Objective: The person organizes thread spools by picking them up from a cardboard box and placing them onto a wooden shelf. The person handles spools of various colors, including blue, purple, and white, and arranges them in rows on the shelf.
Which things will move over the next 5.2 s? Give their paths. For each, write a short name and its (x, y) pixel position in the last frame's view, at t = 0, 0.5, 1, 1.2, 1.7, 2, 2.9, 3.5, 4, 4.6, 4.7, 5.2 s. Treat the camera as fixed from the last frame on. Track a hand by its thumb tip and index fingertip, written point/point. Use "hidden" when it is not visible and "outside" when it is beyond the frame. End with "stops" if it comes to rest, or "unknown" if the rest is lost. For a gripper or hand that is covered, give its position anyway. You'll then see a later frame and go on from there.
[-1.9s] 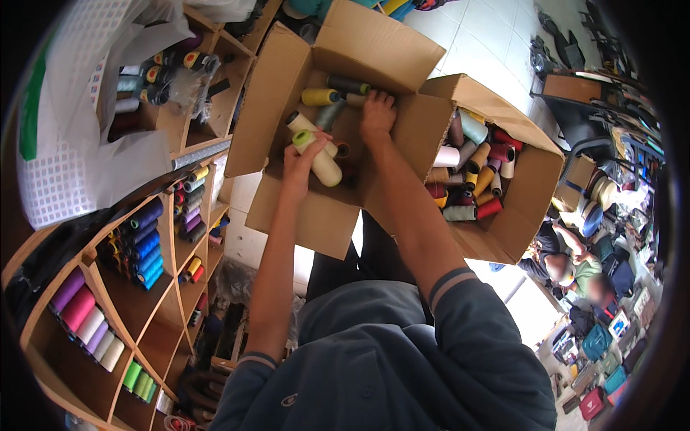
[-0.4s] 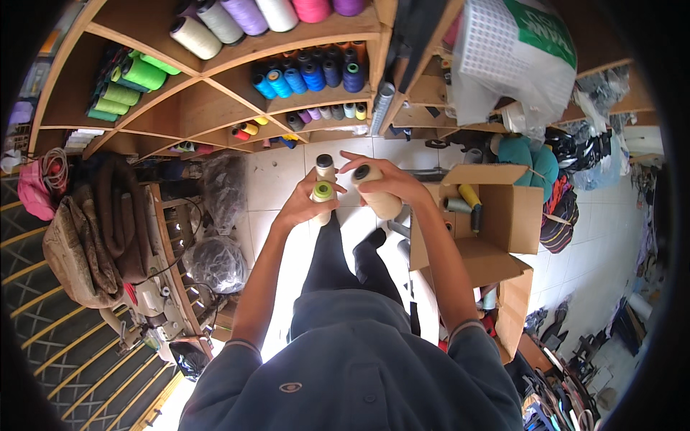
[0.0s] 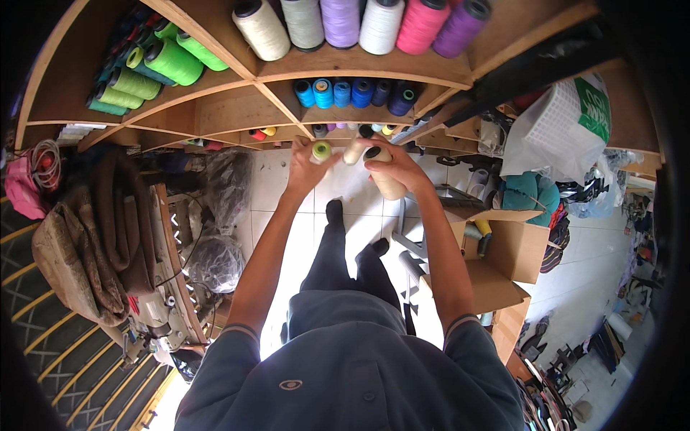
cream thread spool with green core: (320, 153) (313, 113) (305, 107) stops
slim cream thread spool with black core: (357, 147) (333, 108) (326, 108) stops
large beige thread spool: (386, 175) (348, 144) (333, 142) (334, 146) (356, 127) (343, 111) (356, 122) (340, 113) (398, 172) (482, 246) (493, 251) (480, 253)
left hand: (339, 159)/(330, 146) (315, 118)/(312, 100) (314, 128)/(311, 113) (312, 141)/(310, 132) (331, 147)/(331, 140) (340, 152)/(341, 145) (328, 147)/(334, 147) (320, 160)/(326, 159) (369, 159)/(373, 157) (471, 241)/(471, 221) (482, 248)/(484, 227) (465, 245)/(481, 242)
right hand: (367, 167)/(359, 143) (333, 151)/(330, 111) (327, 157)/(323, 120) (328, 158)/(328, 122) (347, 120)/(366, 113) (329, 119)/(349, 102) (344, 133)/(361, 122) (334, 127)/(351, 113) (389, 182)/(406, 168) (485, 273)/(498, 261) (493, 291)/(502, 279) (453, 341)/(455, 342)

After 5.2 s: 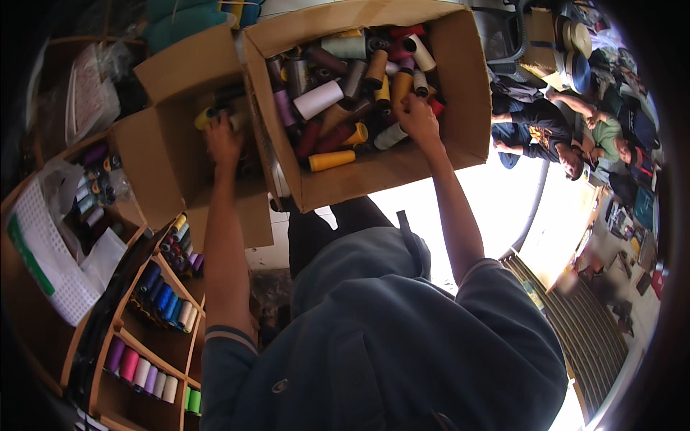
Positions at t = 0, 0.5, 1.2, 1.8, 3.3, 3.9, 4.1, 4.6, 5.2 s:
pale grey-green thread spool: (391, 136) (388, 135) (394, 141) (341, 127) (236, 263) (239, 311) (240, 317) (225, 322) (173, 304)
maroon thread spool: hidden hidden hidden (313, 135) (252, 259) (257, 302) (257, 306) (243, 311) (234, 300)
yellow thread spool: (383, 91) (383, 91) (383, 91) (383, 91) (257, 145) (178, 303) stops
left hand: (239, 133)/(227, 112) (242, 133)/(238, 118) (257, 122)/(242, 116) (337, 127)/(323, 104) (250, 254)/(235, 228) (247, 299)/(239, 289) (248, 303)/(241, 295) (234, 307)/(226, 301) (224, 297)/(219, 291)
right hand: (393, 111)/(400, 100) (388, 131)/(392, 110) (389, 125)/(385, 105) (326, 107)/(317, 85) (240, 112)/(228, 136) (182, 305)/(173, 300) (183, 305)/(174, 301) (208, 301)/(198, 294) (184, 288)/(168, 284)

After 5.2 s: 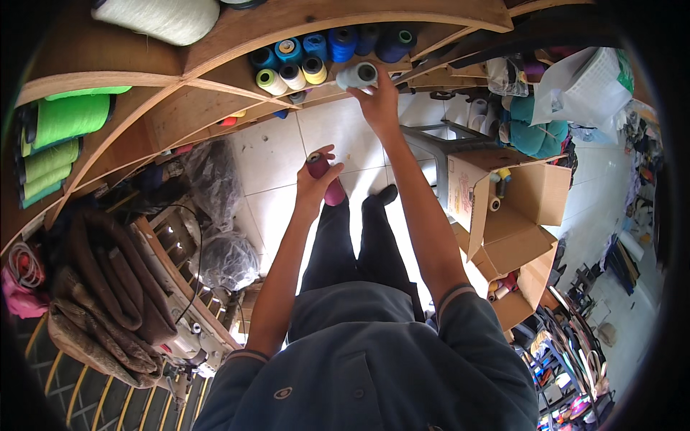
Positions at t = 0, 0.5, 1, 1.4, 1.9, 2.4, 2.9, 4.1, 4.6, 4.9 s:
pale grey-green thread spool: (357, 77) (340, 65) stops
maroon thread spool: (327, 180) (326, 187) (337, 133) (351, 117) (351, 122) (372, 119) (378, 122) (361, 61) stops
left hand: (340, 167)/(331, 149) (341, 175)/(332, 157) (354, 128)/(343, 111) (363, 116)/(354, 102) (335, 119)/(326, 112) (365, 121)/(342, 104) (376, 131)/(373, 112) (337, 78)/(344, 28) (336, 79)/(346, 31) (356, 126)/(364, 95)
right hand: (347, 91)/(362, 66) (336, 82)/(350, 64) (349, 158)/(347, 129) (357, 134)/(359, 112) (370, 133)/(372, 107) (368, 137)/(377, 109) (364, 128)/(376, 107) (363, 79)/(374, 62) (379, 91)/(389, 71) (414, 170)/(420, 153)

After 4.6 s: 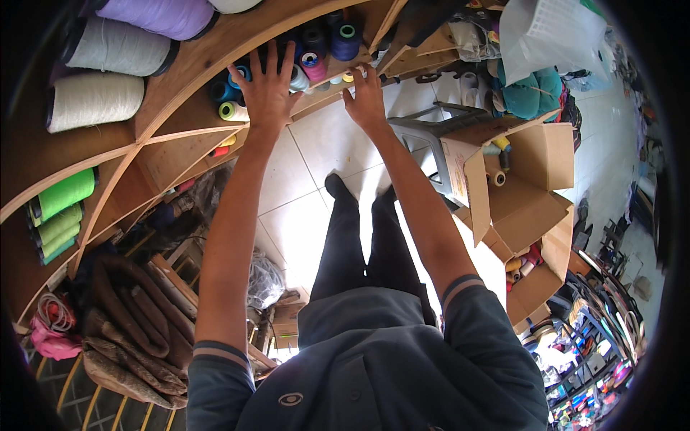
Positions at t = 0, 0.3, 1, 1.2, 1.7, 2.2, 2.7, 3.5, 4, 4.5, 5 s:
brown plastic-wrapped thread spool: hidden hidden hidden hidden hidden hidden hidden hidden hidden (500, 251) (511, 275)
left hand: (299, 91)/(291, 43) (326, 133)/(323, 101) (493, 245)/(500, 245) (512, 265)/(518, 265) (475, 253)/(481, 249) (493, 250)/(505, 247) (491, 256)/(501, 251) (513, 274)/(518, 256) (507, 265)/(514, 246) (519, 257)/(519, 240) (513, 280)/(511, 266)
right hand: (348, 91)/(352, 68) (397, 162)/(400, 144) (501, 263)/(504, 258) (489, 261)/(496, 254) (485, 265)/(490, 254) (507, 262)/(513, 258) (518, 254)/(526, 253) (482, 239)/(500, 234) (488, 239)/(504, 238) (493, 255)/(510, 248) (506, 280)/(518, 262)

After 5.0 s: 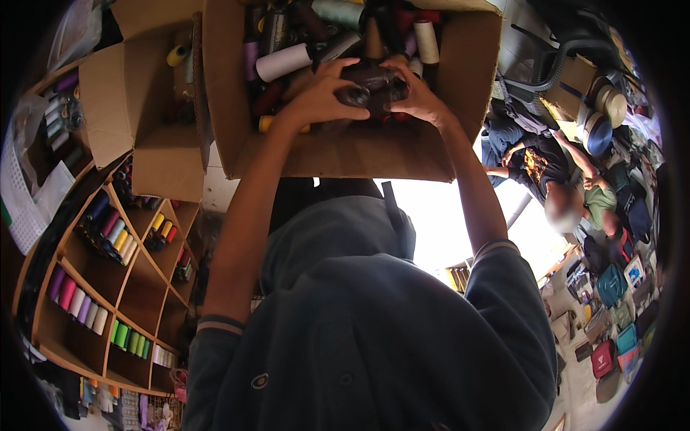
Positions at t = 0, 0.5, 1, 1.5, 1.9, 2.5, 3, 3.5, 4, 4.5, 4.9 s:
brown plastic-wrapped thread spool: (354, 97) (317, 112) (255, 138) (248, 163) (243, 172) (196, 229) (186, 317) (224, 357) (232, 352) (203, 340) (189, 324)
brown plastic-wrapped thread spool with star label: (364, 78) (335, 79) (288, 101) (275, 125) (270, 130) (217, 180) (172, 294) (204, 350) (210, 344) (183, 330) (173, 317)
brown plastic-wrapped thread spool: hidden hidden hidden hidden (352, 79) (319, 108) (196, 244) (194, 313) (194, 334) (174, 331) (167, 315)
brown plastic-wrapped thread spool: (388, 92) (378, 97) (350, 91) (350, 101) (358, 101) (388, 138) (231, 249) (201, 315) (190, 332) (166, 328) (159, 312)
left hand: (362, 112)/(355, 90) (305, 80)/(332, 89) (218, 110)/(269, 105) (210, 140)/(263, 124) (202, 146)/(255, 128) (153, 210)/(185, 184) (160, 313)/(157, 304) (212, 356)/(204, 356) (227, 353)/(214, 350) (202, 345)/(192, 337) (188, 329)/(180, 319)
right hand: (387, 105)/(381, 65) (390, 72)/(374, 56) (340, 101)/(342, 77) (350, 118)/(339, 90) (359, 116)/(346, 88) (365, 141)/(353, 95) (210, 253)/(191, 210) (180, 320)/(175, 304) (179, 338)/(178, 327) (169, 332)/(166, 326) (155, 315)/(154, 309)

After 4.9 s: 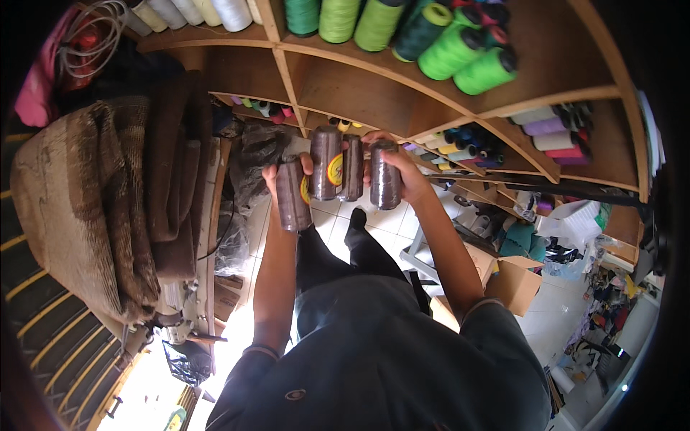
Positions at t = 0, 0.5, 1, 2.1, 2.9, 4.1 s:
brown plastic-wrapped thread spool: (293, 194) (297, 139) (299, 142) (293, 160) (309, 133) (302, 158)
brown plastic-wrapped thread spool with star label: (327, 164) (324, 119) (318, 119) (312, 136) (321, 111) (316, 133)
brown plastic-wrapped thread spool: (350, 168) (343, 127) (341, 123) (332, 137) (358, 79) hidden
brown plastic-wrapped thread spool: (385, 175) (372, 134) (360, 53) hidden hidden hidden
left hand: (264, 167)/(306, 172) (272, 115)/(304, 120) (276, 125)/(301, 121) (270, 144)/(301, 141) (285, 112)/(315, 111) (282, 140)/(313, 135)
right hand: (382, 155)/(370, 142) (380, 108)/(364, 108) (364, 40)/(367, 38) (334, 17)/(344, 5) (351, 77)/(366, 64) (356, 16)/(363, 8)

